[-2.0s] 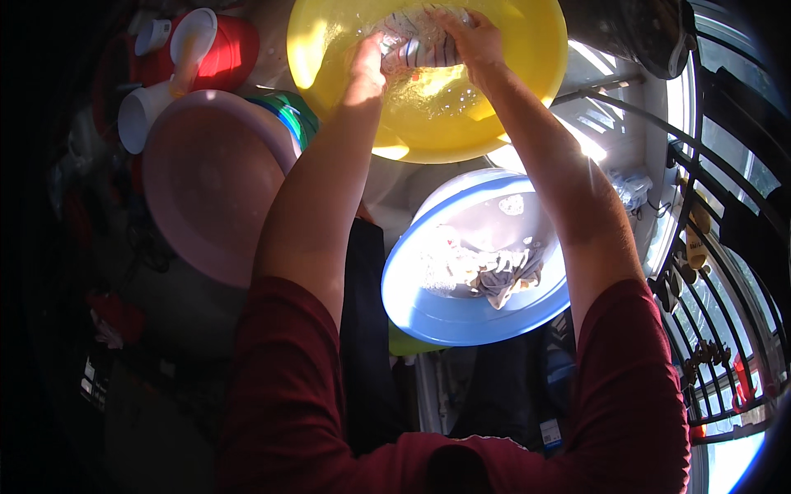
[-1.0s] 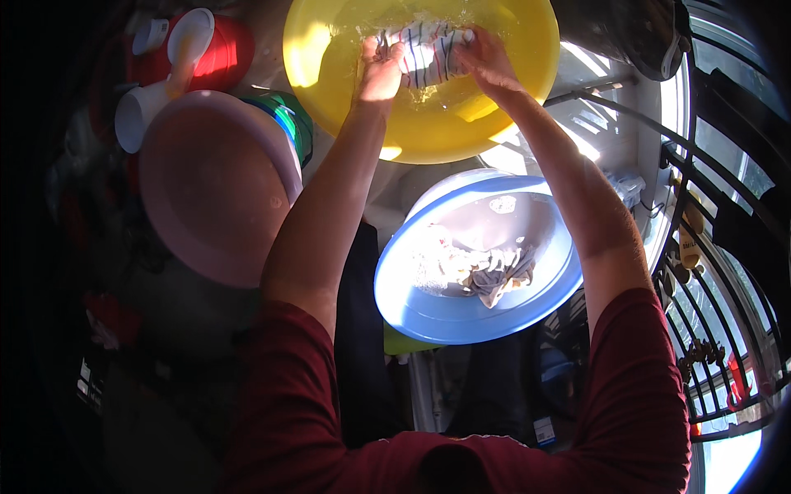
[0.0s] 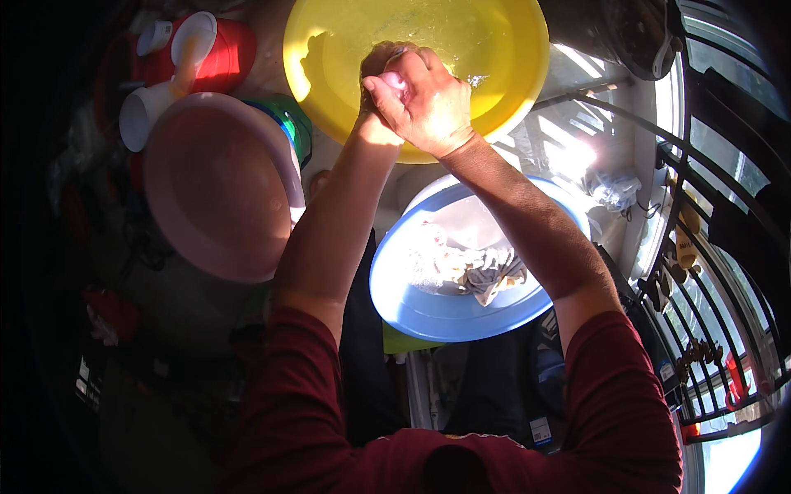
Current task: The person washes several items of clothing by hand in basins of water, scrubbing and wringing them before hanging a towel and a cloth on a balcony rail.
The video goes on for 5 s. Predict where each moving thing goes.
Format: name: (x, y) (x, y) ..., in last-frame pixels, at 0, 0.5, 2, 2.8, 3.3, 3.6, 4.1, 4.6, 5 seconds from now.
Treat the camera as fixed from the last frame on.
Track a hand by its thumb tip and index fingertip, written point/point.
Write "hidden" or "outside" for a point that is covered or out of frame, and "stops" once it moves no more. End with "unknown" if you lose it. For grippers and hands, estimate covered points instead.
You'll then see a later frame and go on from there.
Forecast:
small pink and white striped cloth: (392, 82) (422, 58) (462, 108) (482, 109) (442, 51) (461, 79) (645, 310) (468, 128) (452, 72)
left hand: (375, 57)/(398, 61) (408, 57)/(383, 25) (429, 15)/(476, 44) (448, 61)/(510, 60) (479, 88)/(471, 83) (483, 95)/(482, 104) (586, 368)/(627, 252) (523, 204)/(516, 148) (490, 111)/(471, 96)
right hand: (379, 81)/(398, 70) (442, 55)/(453, 41) (476, 61)/(440, 31) (446, 52)/(396, 33) (419, 34)/(431, 26) (447, 26)/(433, 42) (553, 467)/(566, 316) (431, 129)/(463, 133) (436, 50)/(438, 53)

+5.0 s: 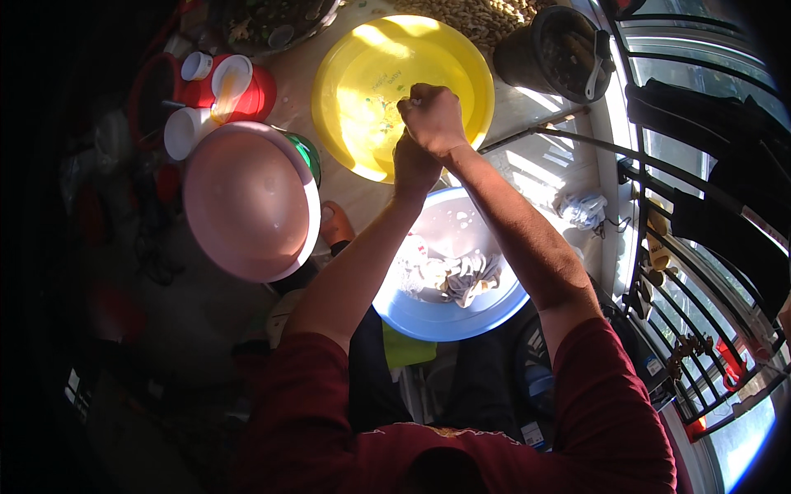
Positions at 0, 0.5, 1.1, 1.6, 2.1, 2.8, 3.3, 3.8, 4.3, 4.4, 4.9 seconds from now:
small pink and white striped cloth: (417, 117) (384, 108) (435, 172) (625, 361) (670, 433) (665, 414) (709, 429) (721, 429) (728, 407) (728, 408) (731, 423)
left hand: (444, 141)/(432, 133) (409, 131)/(393, 99) (406, 170)/(418, 133) (623, 384)/(631, 331) (682, 442)/(687, 423) (699, 403)/(697, 373) (635, 352)/(625, 343) (662, 329)/(653, 324) (688, 327)/(681, 323) (687, 325)/(680, 321) (665, 334)/(658, 330)
right hand: (404, 104)/(406, 106) (424, 45)/(406, 51) (481, 173)/(477, 136) (666, 342)/(642, 324) (690, 425)/(698, 395) (677, 418)/(679, 405) (707, 442)/(714, 430) (712, 450)/(717, 442) (721, 415)/(723, 414) (719, 418)/(721, 416) (727, 422)/(725, 422)

